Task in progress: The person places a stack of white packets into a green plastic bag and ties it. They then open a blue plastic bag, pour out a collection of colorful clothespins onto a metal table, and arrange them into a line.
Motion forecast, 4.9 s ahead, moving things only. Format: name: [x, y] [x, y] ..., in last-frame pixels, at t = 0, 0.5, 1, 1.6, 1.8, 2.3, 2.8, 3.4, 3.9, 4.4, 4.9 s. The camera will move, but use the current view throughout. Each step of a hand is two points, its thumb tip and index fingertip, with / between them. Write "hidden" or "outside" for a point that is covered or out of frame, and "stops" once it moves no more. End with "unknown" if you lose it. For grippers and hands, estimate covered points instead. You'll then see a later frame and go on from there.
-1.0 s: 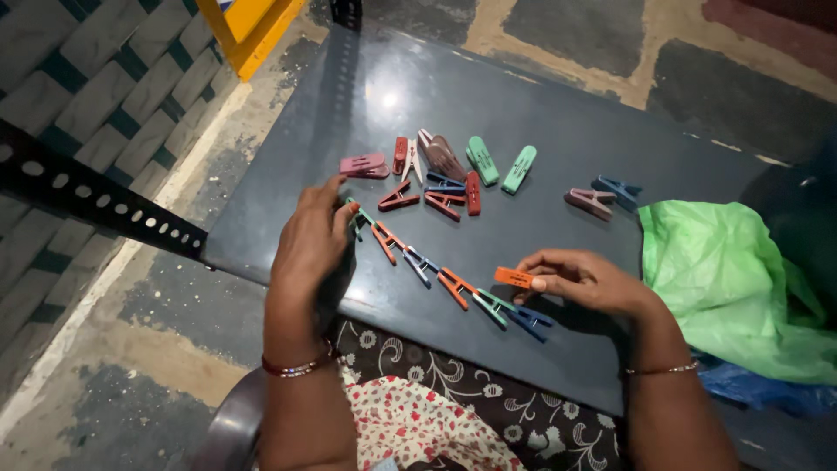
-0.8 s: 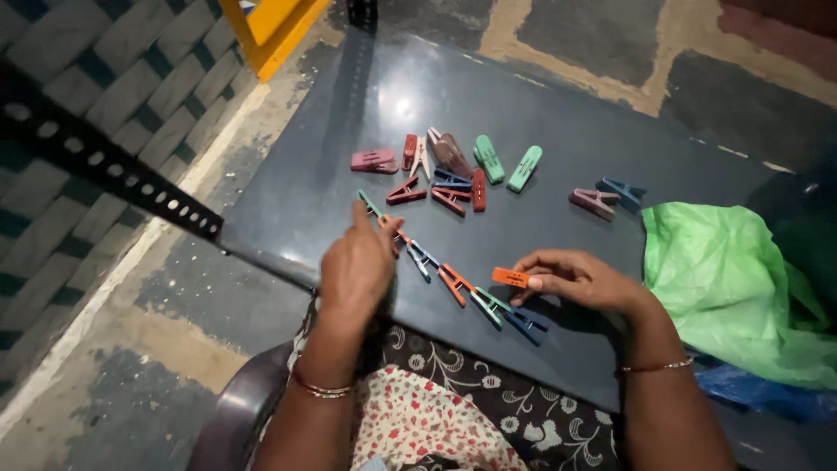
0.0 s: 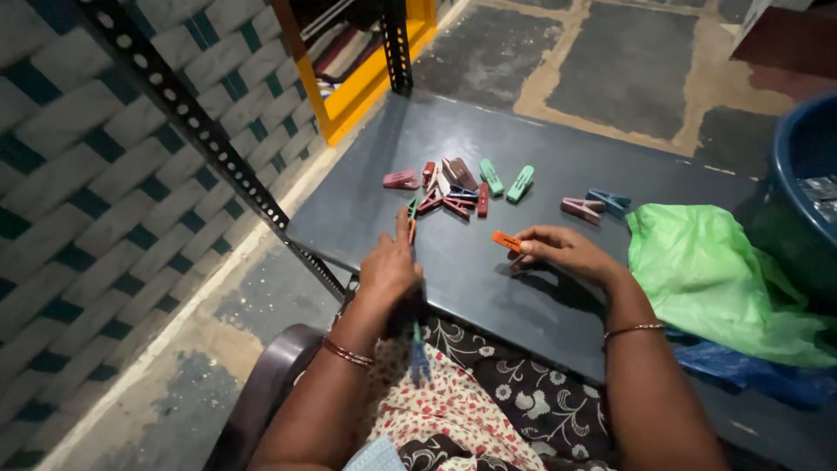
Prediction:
chain of clipped-together clothespins: [416, 279] [386, 252] [485, 244] [477, 255] [473, 253] [495, 236] [490, 229] [491, 232] [492, 232] [488, 234] [494, 231]
orange clothespin: [507, 242] [511, 241] [587, 188] [536, 216] [540, 216] [571, 213] [553, 198] [517, 209] [506, 213] [497, 222] [517, 211]
left hand: [417, 268]/[398, 206] [392, 256]/[382, 218] [484, 253]/[489, 221] [443, 311]/[434, 259] [424, 310]/[420, 261] [421, 254]/[443, 234] [418, 266]/[405, 222] [479, 246]/[476, 220] stops
right hand: [524, 247]/[511, 248] [530, 245]/[518, 247] [596, 198]/[588, 197] [545, 226]/[549, 214] [545, 225]/[553, 212] [572, 223]/[586, 208] [556, 211]/[567, 198] [525, 221]/[529, 205] [514, 224]/[515, 210] [507, 232]/[507, 217] [526, 221]/[527, 209]

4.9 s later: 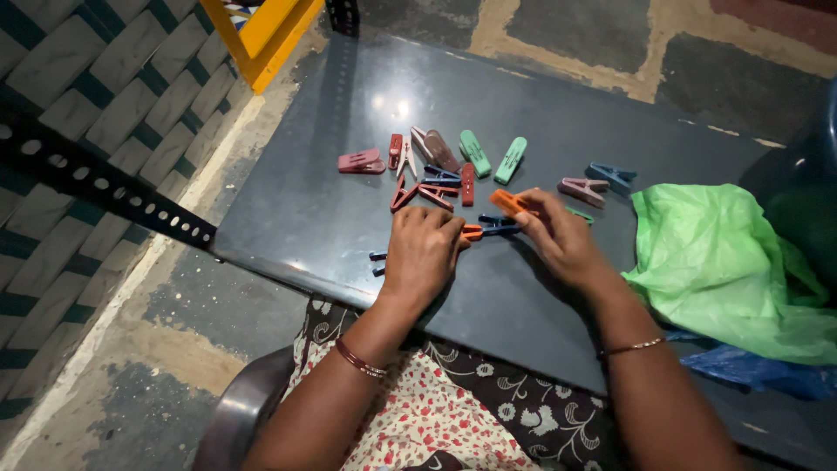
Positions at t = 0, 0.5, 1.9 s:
orange clothespin: [509, 203] [497, 213] [332, 260]
left hand: [468, 244]/[461, 225] [466, 242]/[464, 225] [320, 272]/[319, 245]
right hand: [521, 217]/[519, 198] [513, 224]/[512, 203] [458, 302]/[451, 291]

